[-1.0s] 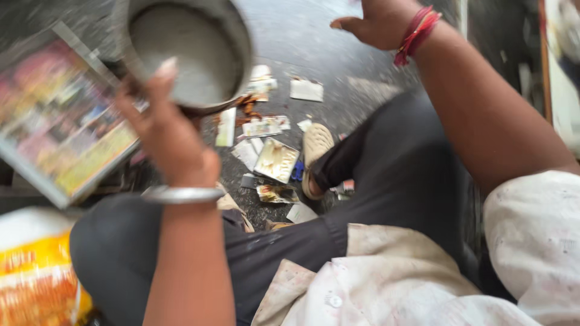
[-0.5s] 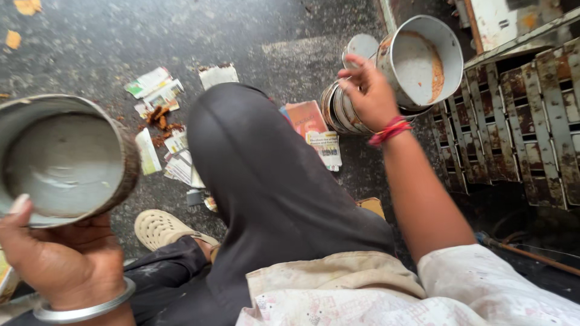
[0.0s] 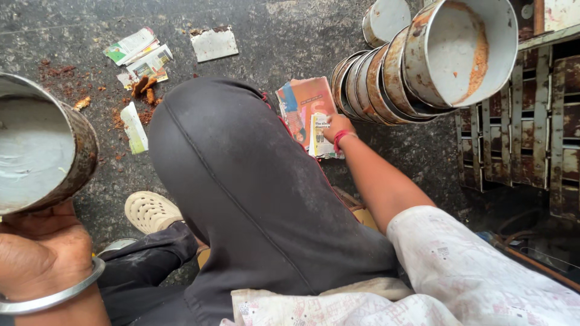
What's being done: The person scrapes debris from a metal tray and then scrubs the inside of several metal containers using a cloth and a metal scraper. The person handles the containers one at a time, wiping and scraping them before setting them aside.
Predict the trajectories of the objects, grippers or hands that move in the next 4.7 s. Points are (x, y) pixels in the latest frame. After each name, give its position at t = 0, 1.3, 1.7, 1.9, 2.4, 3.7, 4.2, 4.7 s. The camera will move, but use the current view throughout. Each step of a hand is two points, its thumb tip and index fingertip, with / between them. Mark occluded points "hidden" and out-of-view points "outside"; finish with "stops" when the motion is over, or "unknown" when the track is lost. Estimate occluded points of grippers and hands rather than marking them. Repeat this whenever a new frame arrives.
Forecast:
round metal tin with dark rusty sides: (36, 145) outside outside outside outside (86, 142) (82, 253) hidden
piece of printed newspaper: (321, 135) (333, 123) outside hidden outside (86, 148) (104, 241) hidden
right hand: (315, 129)/(324, 115) (332, 116)/(344, 119) outside/(356, 4) unknown

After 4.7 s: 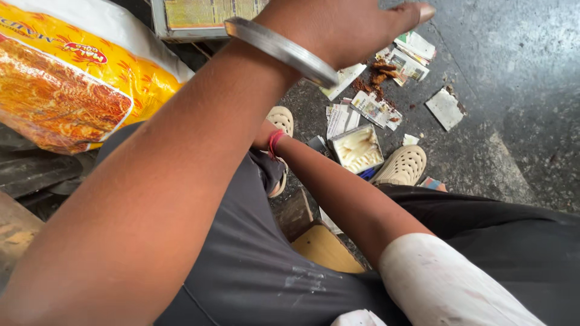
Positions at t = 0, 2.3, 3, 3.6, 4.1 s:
round grey metal tin: hidden (513, 179) outside (538, 105) (472, 95)
left hand: (419, 11)/(390, 3) (308, 85)/(323, 25) (524, 121)/(516, 96) (461, 37)/(427, 24) (449, 2)/outside
right hand: (214, 125)/(214, 109) (485, 161)/(542, 167) outside (510, 83)/(491, 60) (530, 61)/(491, 56)

